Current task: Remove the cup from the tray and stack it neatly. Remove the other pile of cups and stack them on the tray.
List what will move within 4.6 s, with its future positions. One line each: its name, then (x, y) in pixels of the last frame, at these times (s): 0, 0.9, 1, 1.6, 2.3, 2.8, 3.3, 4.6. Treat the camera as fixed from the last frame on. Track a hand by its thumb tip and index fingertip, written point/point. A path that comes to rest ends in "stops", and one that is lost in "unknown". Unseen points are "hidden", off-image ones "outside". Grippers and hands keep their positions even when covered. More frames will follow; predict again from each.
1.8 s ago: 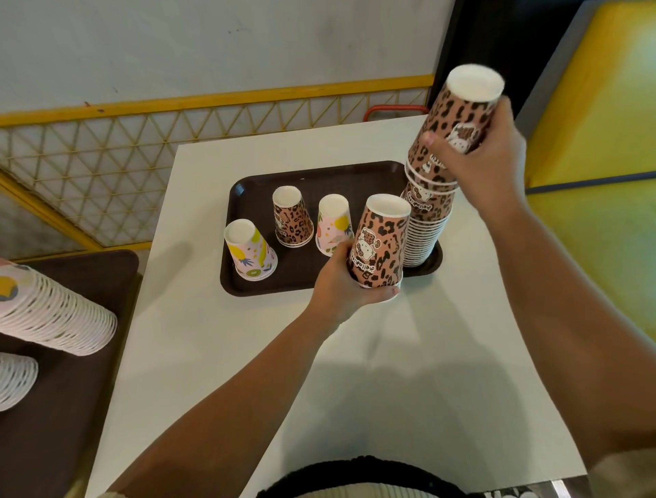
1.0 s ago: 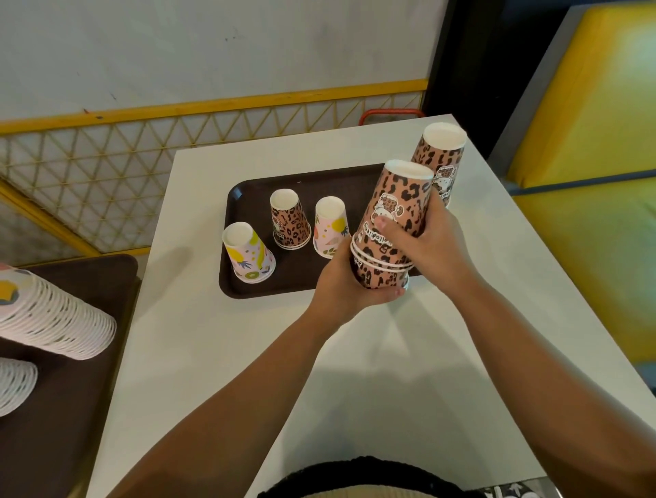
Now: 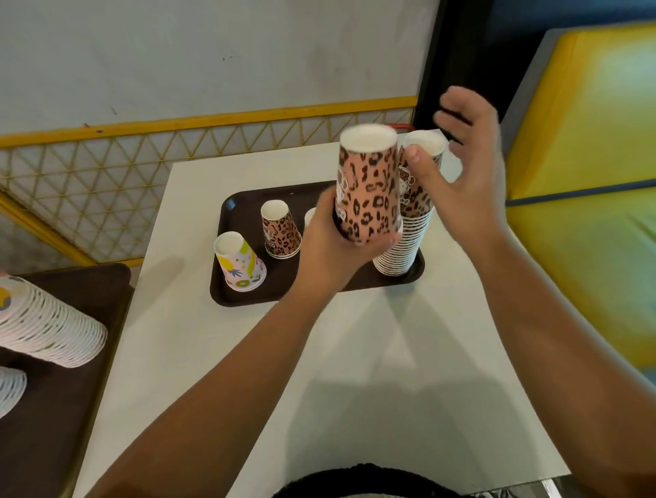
leopard-print paper cups: (368, 187) (416, 152) (413, 167) (404, 173) stops
stack of pink fruit-print cups: (46, 322) (46, 322) (46, 322) (46, 322) (46, 322) outside outside (138, 264)
left hand: (401, 237)/(354, 187) (386, 160)/(386, 155) (386, 171)/(394, 168) (337, 199)/(328, 185) (54, 308)/outside (44, 325)/outside (76, 342)/(26, 315) (192, 337)/(166, 292)
right hand: (405, 143)/(450, 97) (394, 168)/(426, 133) (392, 188)/(422, 153) (380, 156)/(417, 114) (118, 274)/(102, 242) outside outside (95, 260)/(113, 211)

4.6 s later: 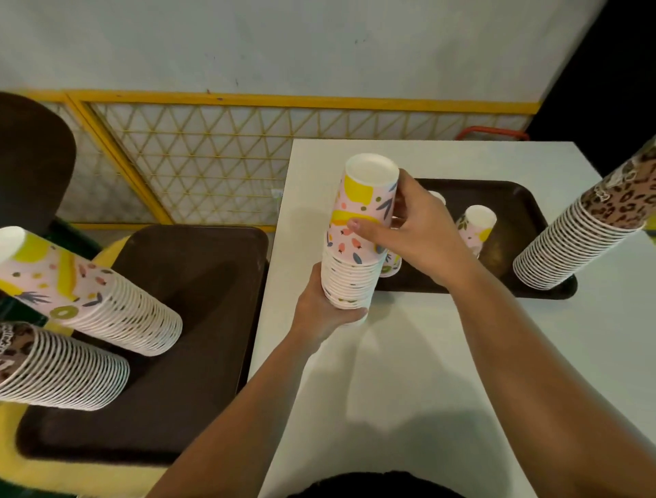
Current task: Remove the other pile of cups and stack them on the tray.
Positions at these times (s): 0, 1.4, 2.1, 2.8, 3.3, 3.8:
stack of pink fruit-print cups: (358, 234) (420, 241) (428, 236) (424, 265) (428, 244) (435, 236)
few nested pink fruit-print cups: hidden (553, 101) (483, 228) (483, 228) (483, 228) hidden
few nested pink fruit-print cups: hidden hidden hidden (479, 184) (523, 174) hidden
left hand: (371, 313)/(343, 265) (427, 306)/(393, 249) (434, 302)/(403, 251) (444, 307)/(411, 251) (438, 306)/(408, 252) (438, 304)/(410, 250)
right hand: (347, 223)/(364, 179) (562, 87)/(562, 84) (491, 185)/(536, 168) (469, 170)/(482, 153) (515, 160)/(546, 154) (445, 199)/(454, 172)

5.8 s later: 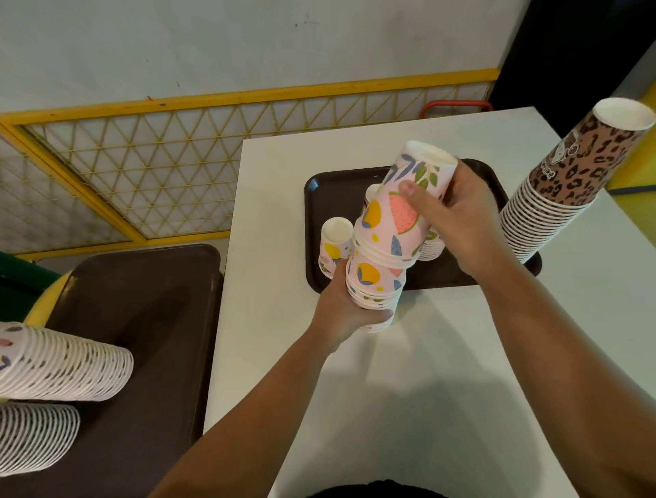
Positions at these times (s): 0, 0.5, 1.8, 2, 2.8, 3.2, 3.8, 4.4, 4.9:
stack of pink fruit-print cups: (376, 282) (377, 260) (385, 277) (384, 277) (381, 287) (382, 261) (383, 260) (385, 284) (385, 264)
few nested pink fruit-print cups: (403, 205) (468, 143) hidden hidden hidden (438, 206) hidden hidden hidden
few nested pink fruit-print cups: hidden hidden (405, 214) (405, 210) (404, 211) (493, 111) (447, 189) stops
few nested pink fruit-print cups: hidden hidden hidden hidden hidden hidden hidden (396, 230) (457, 156)
left hand: (395, 316)/(366, 258) (390, 312)/(362, 257) (400, 309)/(370, 254) (399, 308)/(369, 253) (403, 306)/(368, 250) (395, 305)/(363, 252) (395, 302)/(364, 252) (403, 300)/(369, 248) (400, 304)/(371, 257)
right hand: (395, 184)/(407, 169) (463, 122)/(493, 113) (394, 188)/(408, 164) (395, 182)/(408, 160) (397, 178)/(412, 155) (511, 66)/(536, 63) (427, 171)/(464, 135) (382, 218)/(393, 183) (466, 107)/(487, 98)

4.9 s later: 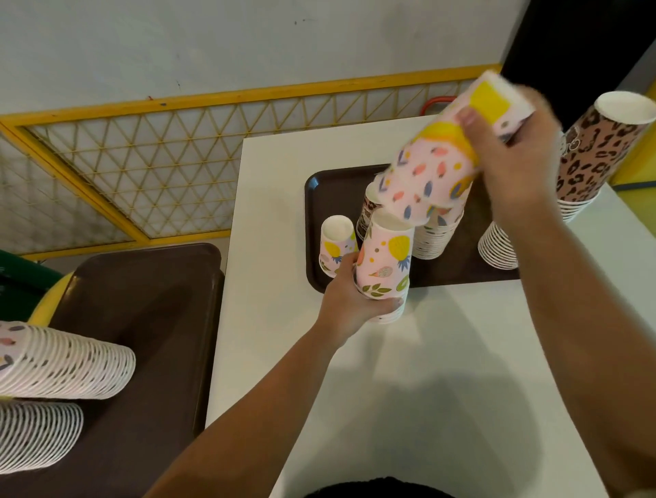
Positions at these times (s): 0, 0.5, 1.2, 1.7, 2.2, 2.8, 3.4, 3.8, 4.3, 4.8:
stack of pink fruit-print cups: (385, 262) (383, 258) (385, 255) (390, 249) (394, 271) (405, 261) (412, 234) (416, 229) (422, 223) (438, 216)
few nested pink fruit-print cups: (451, 152) (472, 97) (457, 172) (457, 172) (457, 172) hidden hidden hidden hidden hidden
few nested pink fruit-print cups: hidden hidden hidden hidden (413, 208) (427, 188) (494, 92) (489, 133) (492, 139) (492, 139)
left hand: (401, 302)/(371, 255) (398, 297)/(368, 252) (399, 295)/(370, 251) (408, 289)/(378, 247) (417, 279)/(381, 236) (426, 273)/(395, 230) (431, 270)/(398, 231) (439, 265)/(404, 230) (447, 262)/(414, 226) (459, 261)/(416, 214)
right hand: (464, 103)/(487, 93) (468, 62)/(511, 49) (435, 149)/(494, 106) (371, 240)/(389, 201) (395, 197)/(419, 165) (412, 171)/(436, 139) (469, 79)/(521, 45) (461, 126)/(502, 94) (416, 229)/(451, 169) (423, 223)/(457, 175)

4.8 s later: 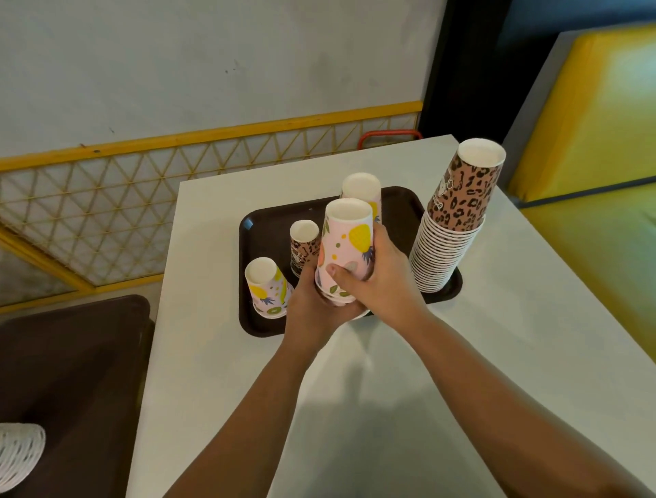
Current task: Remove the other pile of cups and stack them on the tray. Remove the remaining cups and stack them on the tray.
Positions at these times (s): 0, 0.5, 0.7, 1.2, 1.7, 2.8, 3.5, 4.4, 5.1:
stack of pink fruit-print cups: (345, 255) (350, 262) (346, 286) (331, 265) (336, 259) (333, 264) (364, 156) (361, 194) (359, 193)
few nested pink fruit-print cups: hidden hidden (360, 203) (372, 158) (361, 190) hidden hidden hidden hidden
left hand: (370, 295)/(331, 252) (370, 301)/(337, 257) (368, 308)/(334, 268) (353, 296)/(318, 265) (361, 295)/(327, 258) (354, 299)/(317, 266) (357, 212)/(316, 156) (330, 213)/(347, 213) (134, 278)/(132, 257)
right hand: (327, 264)/(357, 215) (338, 240)/(357, 206) (349, 199)/(369, 175) (352, 168)/(387, 130) (318, 264)/(352, 207) (347, 168)/(382, 130) (333, 192)/(371, 138) (337, 217)/(374, 178) (166, 267)/(160, 224)

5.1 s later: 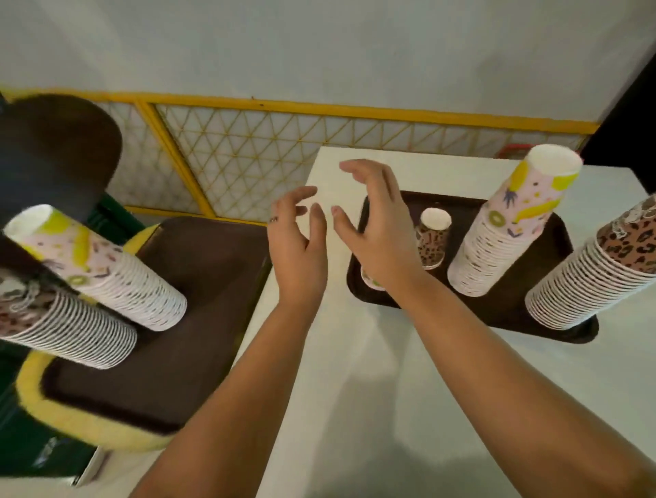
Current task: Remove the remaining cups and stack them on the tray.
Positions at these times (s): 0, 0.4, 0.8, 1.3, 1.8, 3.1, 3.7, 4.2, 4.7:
tall stack of leopard-print cups: (59, 323) (59, 323) (59, 323) (57, 309) (96, 316) (414, 245) (409, 249) (394, 270) (385, 257)
few nested leopard-print cups: hidden hidden hidden hidden hidden hidden hidden (454, 134) (442, 192)
left hand: (315, 203)/(318, 187) (124, 293)/(68, 276) (78, 321)/outside (89, 343)/(56, 314) (132, 359)/(83, 330) (431, 325)/(397, 262) (420, 326)/(394, 265) (409, 328)/(387, 272) (397, 320)/(375, 269)
right hand: (341, 203)/(349, 166) (142, 264)/(138, 229) outside/(1, 253) outside/(10, 269) outside/(29, 274) (416, 208)/(443, 165) (405, 197)/(431, 161) (443, 123)/(477, 103) (422, 192)/(460, 166)

